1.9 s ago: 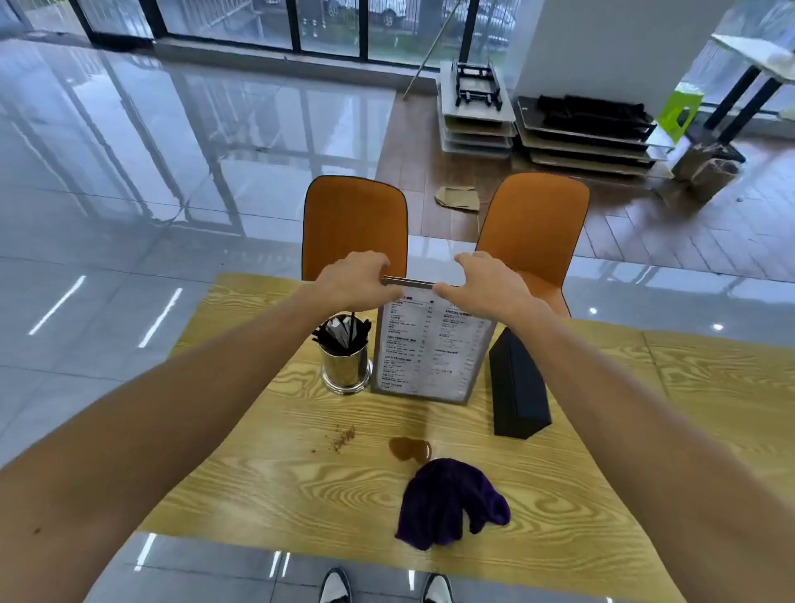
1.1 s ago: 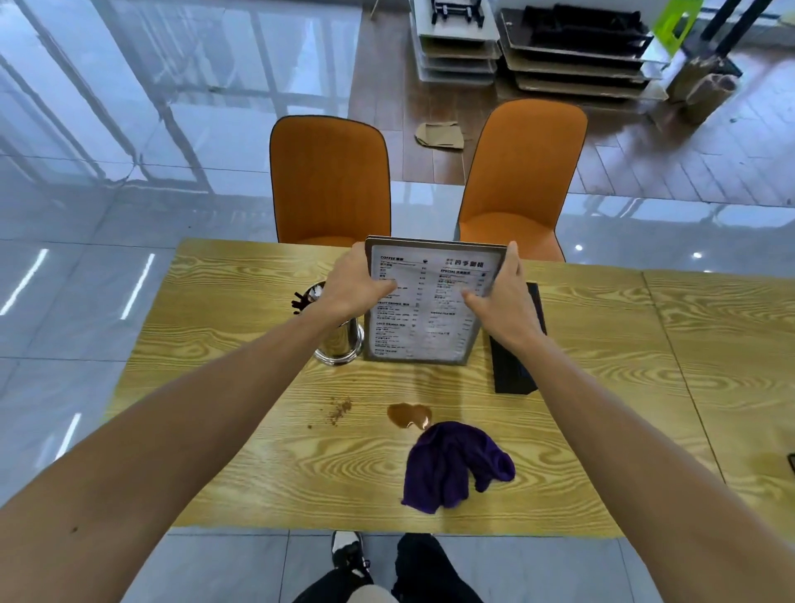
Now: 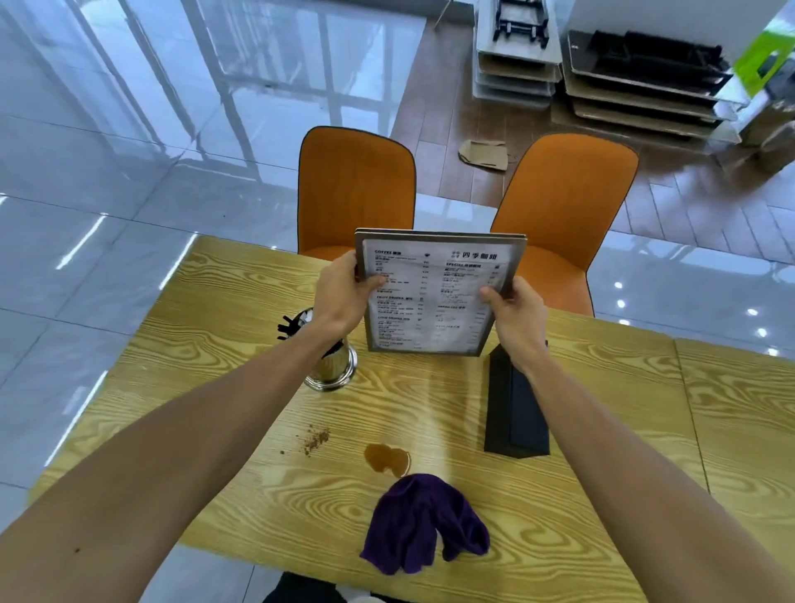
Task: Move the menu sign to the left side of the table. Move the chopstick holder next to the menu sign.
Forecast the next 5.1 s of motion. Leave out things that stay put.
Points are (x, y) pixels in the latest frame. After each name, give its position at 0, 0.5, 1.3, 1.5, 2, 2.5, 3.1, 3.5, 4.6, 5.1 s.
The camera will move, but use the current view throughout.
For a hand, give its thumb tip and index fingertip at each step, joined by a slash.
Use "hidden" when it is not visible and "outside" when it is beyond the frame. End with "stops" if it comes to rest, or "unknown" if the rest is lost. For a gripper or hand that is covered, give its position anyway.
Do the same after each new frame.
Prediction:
framed menu sign: (434, 293) (311, 224) (166, 242) (155, 239) (152, 237) (149, 244) stops
metal chopstick holder: (328, 358) (328, 358) (328, 358) (328, 358) (328, 358) (328, 358) (310, 349) (212, 351) (111, 360) (108, 359)
left hand: (382, 275)/(377, 263) (254, 214)/(249, 206) (112, 246)/(101, 239) (101, 246)/(91, 244) (109, 258)/(97, 265) (260, 335)/(251, 304) (303, 370)/(285, 333) (208, 370)/(183, 343) (110, 372)/(106, 382) (248, 374)/(234, 365)
right hand: (485, 288)/(489, 283) (365, 212)/(371, 210) (207, 220)/(211, 216) (194, 214)/(198, 210) (195, 215)/(210, 206) (335, 271)/(338, 255) (318, 376)/(319, 333) (192, 378)/(221, 335) (127, 365)/(151, 328) (280, 362)/(295, 331)

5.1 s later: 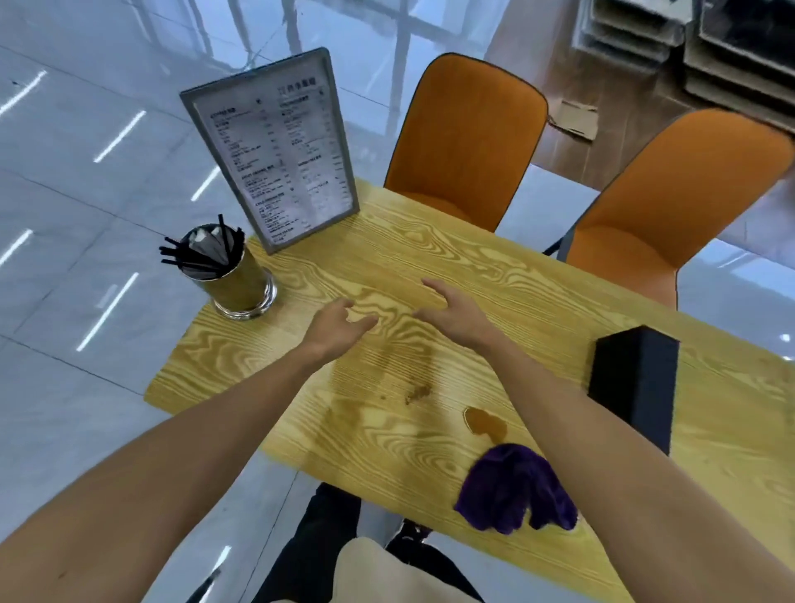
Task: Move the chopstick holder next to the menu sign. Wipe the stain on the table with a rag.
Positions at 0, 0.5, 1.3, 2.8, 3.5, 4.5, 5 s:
purple rag: (513, 487) (513, 487) (511, 503) (499, 424) (513, 358) (507, 403) (496, 414)
left hand: (379, 315)/(354, 302) (501, 461)/(471, 437) (494, 483)/(486, 482) (488, 455)/(483, 397) (499, 378)/(510, 343) (485, 394)/(487, 368) (497, 423)/(485, 415)
right hand: (414, 309)/(424, 279) (531, 445)/(541, 417) (551, 503)/(554, 500) (509, 457)/(523, 426) (520, 376)/(523, 350) (552, 415)/(558, 392) (527, 444)/(535, 424)

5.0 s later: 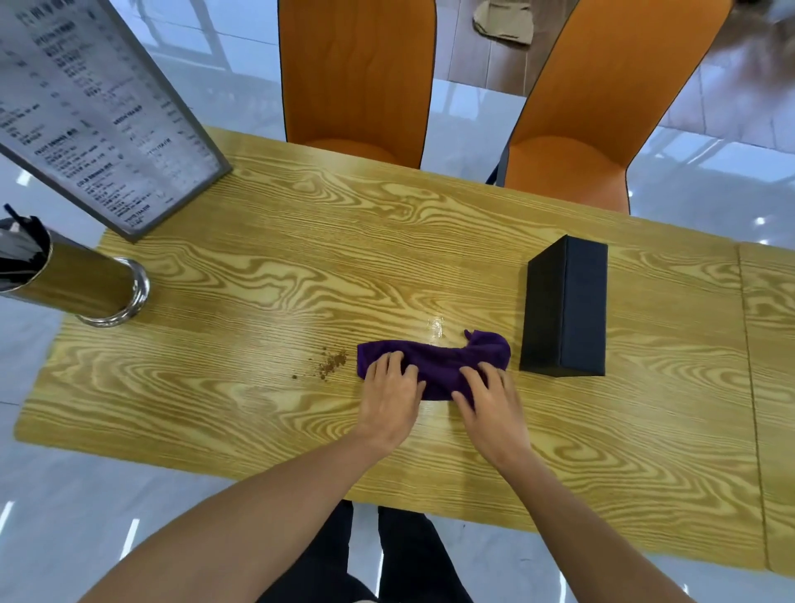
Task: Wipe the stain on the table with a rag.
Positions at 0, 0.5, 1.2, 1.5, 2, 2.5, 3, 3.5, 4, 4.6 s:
purple rag: (435, 366) (437, 302) (427, 285) (428, 350) (425, 434) (431, 350) (421, 274) (347, 283) (311, 338) (341, 393)
left hand: (421, 378)/(411, 371) (427, 311)/(416, 287) (418, 304)/(422, 276) (414, 371)/(426, 342) (406, 458)/(421, 422) (417, 372)/(423, 337) (407, 292)/(416, 264) (325, 287)/(320, 291) (293, 348)/(293, 346) (330, 417)/(330, 402)
right hand: (459, 392)/(468, 369) (452, 324)/(469, 292) (441, 314)/(441, 299) (441, 384)/(439, 368) (427, 488)/(432, 455) (435, 385)/(448, 351) (427, 302)/(437, 274) (368, 289)/(374, 280) (330, 345)/(334, 329) (357, 410)/(352, 387)

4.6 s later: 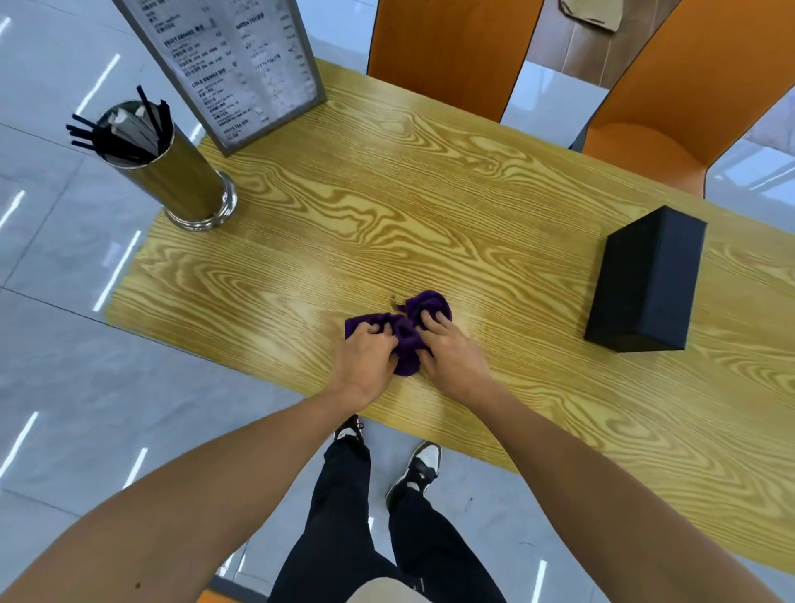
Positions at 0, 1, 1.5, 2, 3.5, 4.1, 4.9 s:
purple rag: (405, 329) (423, 329) (396, 281) (404, 292) (421, 380) (407, 361) (448, 415)
left hand: (394, 349)/(393, 336) (394, 341)/(401, 334) (362, 299)/(363, 272) (371, 313)/(380, 284) (401, 422)/(412, 415) (383, 397)/(386, 371) (439, 448)/(448, 433)
right hand: (419, 347)/(415, 327) (442, 325)/(440, 322) (403, 283)/(401, 264) (418, 312)/(402, 276) (457, 417)/(443, 389) (426, 391)/(417, 354) (485, 462)/(470, 427)

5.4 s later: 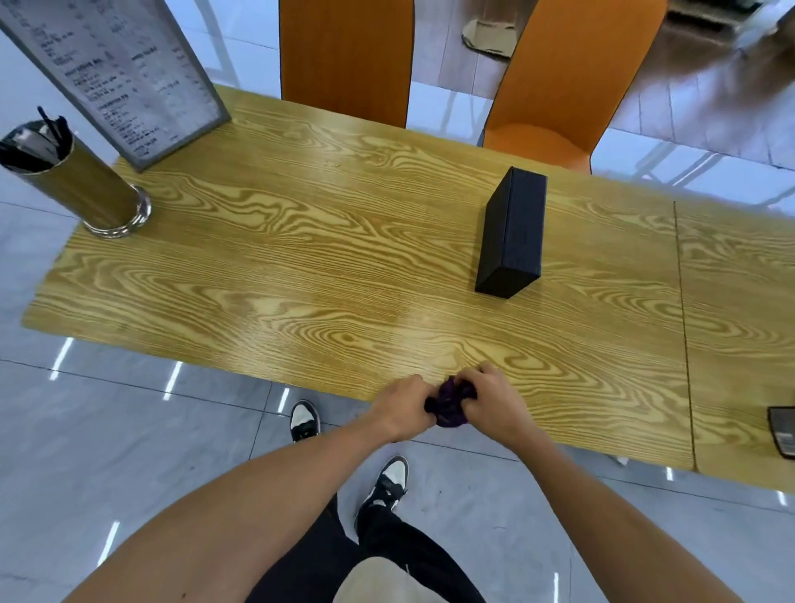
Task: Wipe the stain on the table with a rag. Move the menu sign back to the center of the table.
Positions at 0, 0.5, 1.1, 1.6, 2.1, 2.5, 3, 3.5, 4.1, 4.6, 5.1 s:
framed menu sign: (114, 68) (114, 68) (114, 68) (114, 68) (114, 68) (114, 68) (106, 42) (138, 54) (310, 109) (390, 151) (394, 152)
purple rag: (448, 402) (470, 378) (453, 383) stops
left hand: (429, 414)/(432, 413) (449, 382)/(451, 375) (407, 315)/(396, 284) (337, 276)/(322, 243) (205, 170)/(171, 144) (100, 55)/(56, 57) (112, 69)/(62, 103) (119, 62)/(85, 89) (290, 105)/(257, 124) (370, 148)/(331, 153) (375, 156)/(337, 158)
right hand: (471, 403)/(458, 388) (489, 374)/(493, 359) (427, 315)/(434, 293) (368, 276)/(372, 249) (251, 190)/(252, 154) (137, 72)/(147, 34) (151, 44)/(182, 18) (184, 52)/(188, 45) (356, 116)/(364, 109) (432, 164)/(441, 155) (436, 167)/(445, 157)

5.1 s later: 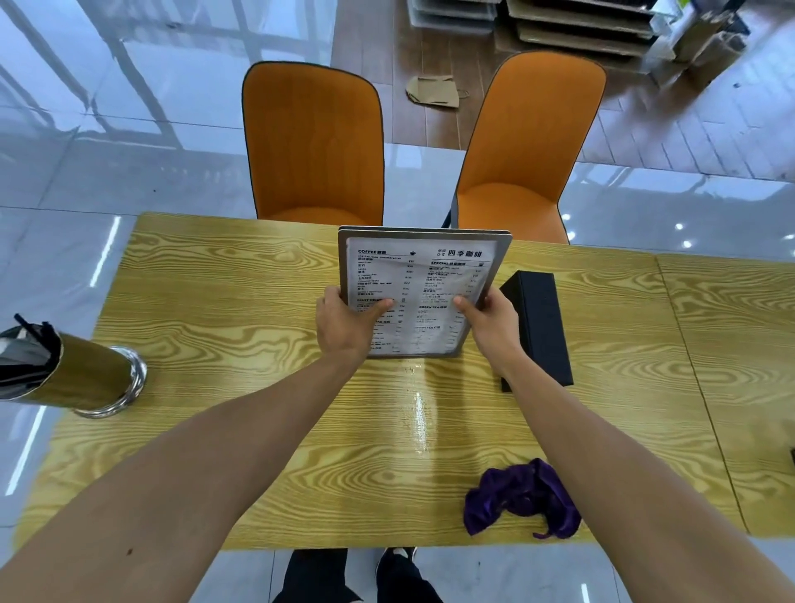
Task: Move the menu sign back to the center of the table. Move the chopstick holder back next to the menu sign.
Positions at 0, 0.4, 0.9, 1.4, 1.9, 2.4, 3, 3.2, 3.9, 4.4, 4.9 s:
metal chopstick holder: (71, 372) (71, 372) (71, 372) (71, 372) (71, 372) (80, 369) (226, 324) (266, 325) (299, 325) stops
left hand: (397, 298)/(353, 298) (397, 301)/(354, 300) (371, 309)/(333, 302) (239, 316)/(204, 292) outside (11, 384)/(6, 376) (193, 321)/(187, 312) (242, 317)/(237, 308) (276, 323)/(276, 304) (273, 313)/(266, 313) (379, 372)/(374, 378)
right hand: (458, 296)/(463, 283) (458, 299)/(465, 285) (438, 345)/(459, 336) (255, 356)/(277, 315) (51, 385)/(81, 295) (31, 393)/(40, 343) (199, 332)/(217, 296) (247, 332)/(274, 299) (291, 337)/(321, 323) (335, 344)/(354, 337) (420, 336)/(433, 336)

